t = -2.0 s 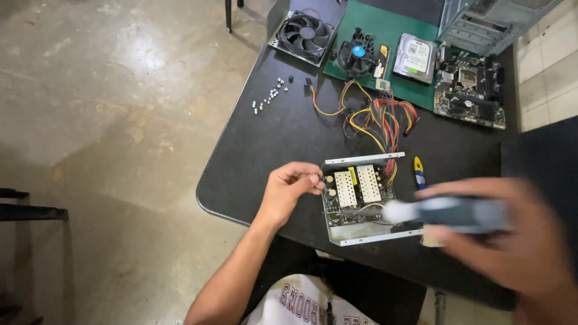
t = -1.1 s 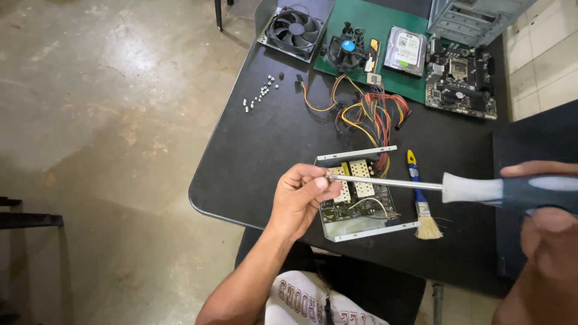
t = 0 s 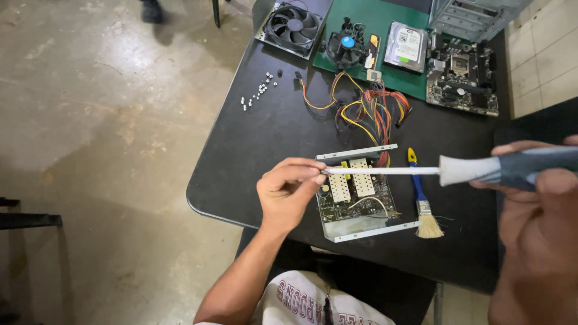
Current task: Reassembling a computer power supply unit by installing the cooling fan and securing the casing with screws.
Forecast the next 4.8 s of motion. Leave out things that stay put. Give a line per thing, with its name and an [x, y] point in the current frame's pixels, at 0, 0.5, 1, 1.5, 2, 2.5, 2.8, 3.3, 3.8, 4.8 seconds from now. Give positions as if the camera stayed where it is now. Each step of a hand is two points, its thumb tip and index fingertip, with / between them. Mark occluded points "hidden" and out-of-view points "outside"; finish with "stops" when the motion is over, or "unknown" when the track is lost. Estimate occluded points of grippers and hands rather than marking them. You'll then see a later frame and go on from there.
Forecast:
screwdriver with blue-grey and white handle: [465, 171] [375, 137] [349, 147] [338, 147] [338, 144] [349, 148] [351, 145] [354, 143] stops
left hand: [322, 177]/[318, 175] [316, 166]/[326, 160] [305, 165]/[310, 160] [305, 172]/[313, 164] [334, 168]/[333, 150] [345, 166]/[336, 157] [345, 166]/[342, 153] [351, 163]/[339, 161] [352, 159]/[350, 152] [351, 159]/[349, 156]
right hand: [544, 173]/[564, 140] [383, 127]/[426, 80] [357, 140]/[384, 98] [347, 136]/[369, 101] [328, 146]/[371, 106] [351, 141]/[380, 113] [359, 137]/[376, 107] [370, 135]/[360, 103] [383, 136]/[381, 105] [399, 151]/[366, 103]

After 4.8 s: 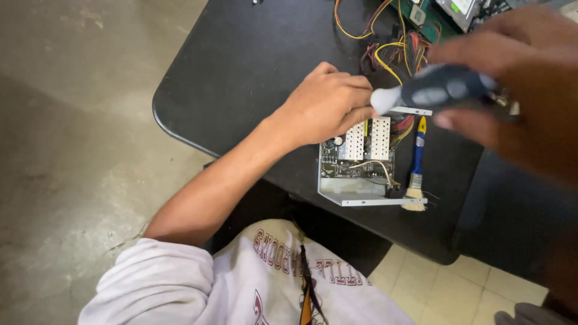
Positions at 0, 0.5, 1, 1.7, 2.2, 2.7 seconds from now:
left hand: [375, 115]/[372, 110] [382, 116]/[371, 106] [379, 119]/[371, 117] [377, 119]/[374, 114] [248, 2]/outside [248, 4]/[245, 10]
right hand: [452, 125]/[437, 49] [437, 87]/[444, 63] [429, 99]/[437, 46] [428, 99]/[443, 60] [433, 113]/[418, 65] [398, 113]/[427, 62]

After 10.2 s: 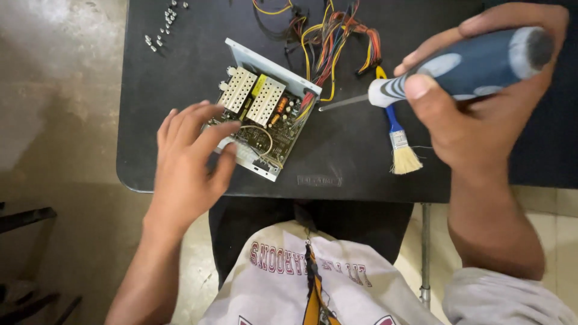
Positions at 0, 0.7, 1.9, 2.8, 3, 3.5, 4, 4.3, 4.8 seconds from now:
screwdriver with blue-grey and white handle: [396, 89] [360, 87] [363, 97] [373, 98] [375, 92] [373, 90] stops
left hand: [230, 147]/[237, 128] [254, 135]/[257, 109] [327, 114]/[336, 108] [342, 108]/[346, 102] [341, 107]/[343, 105] [339, 106]/[343, 103] [337, 108]/[345, 104] [334, 107]/[340, 105] [334, 109]/[339, 101]
right hand: [409, 69]/[478, 32] [362, 73]/[409, 39] [341, 104]/[415, 91] [371, 104]/[386, 89] [366, 98]/[386, 83] [364, 99]/[389, 85] [366, 97]/[390, 82] [362, 95]/[384, 82] [361, 104]/[393, 73]

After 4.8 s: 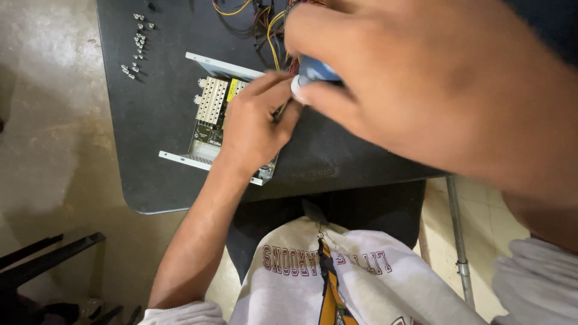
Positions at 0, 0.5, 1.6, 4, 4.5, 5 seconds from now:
screwdriver with blue-grey and white handle: [305, 77] [310, 93] [421, 128] hidden hidden [389, 116]
open power supply unit with coloured wires: [227, 118] [227, 118] [213, 126] [209, 130] stops
small silver screw: hidden hidden hidden [306, 168] [300, 157] [276, 156]
left hand: [297, 100]/[299, 91] [304, 103]/[297, 100] [273, 144]/[264, 153] [298, 166]/[303, 156] [294, 160]/[301, 149] [270, 157]/[281, 149]
right hand: [298, 97]/[321, 56] [306, 106]/[362, 76] [491, 106]/[489, 93] unknown

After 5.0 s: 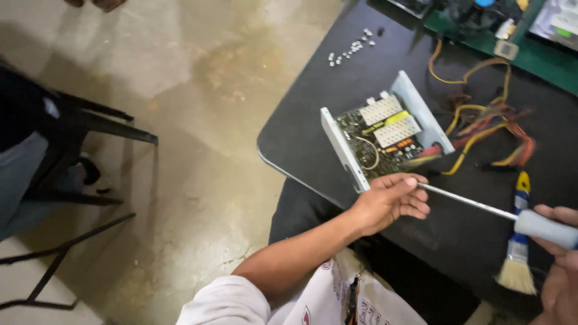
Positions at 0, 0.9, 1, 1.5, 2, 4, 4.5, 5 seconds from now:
screwdriver with blue-grey and white handle: [537, 227] [546, 175] [529, 165] [505, 152] [499, 154] [482, 158] [471, 152] [482, 133]
open power supply unit with coloured wires: [384, 133] [384, 133] [384, 133] [384, 133] [384, 133] [399, 123] [391, 124] [392, 125]
small silver screw: [419, 184] [454, 157] [449, 153] [440, 150] hidden hidden hidden hidden
left hand: [415, 182]/[427, 182] [462, 218]/[471, 195] [464, 218]/[473, 195] [464, 221]/[476, 201] [461, 187]/[471, 176] [427, 162]/[454, 137] [422, 163]/[447, 135] [445, 142]/[447, 128]
right hand: [558, 243]/[560, 238] [549, 171]/outside [533, 165]/outside [502, 150]/[568, 134] [480, 147]/[561, 148] [543, 144]/[559, 128] outside outside

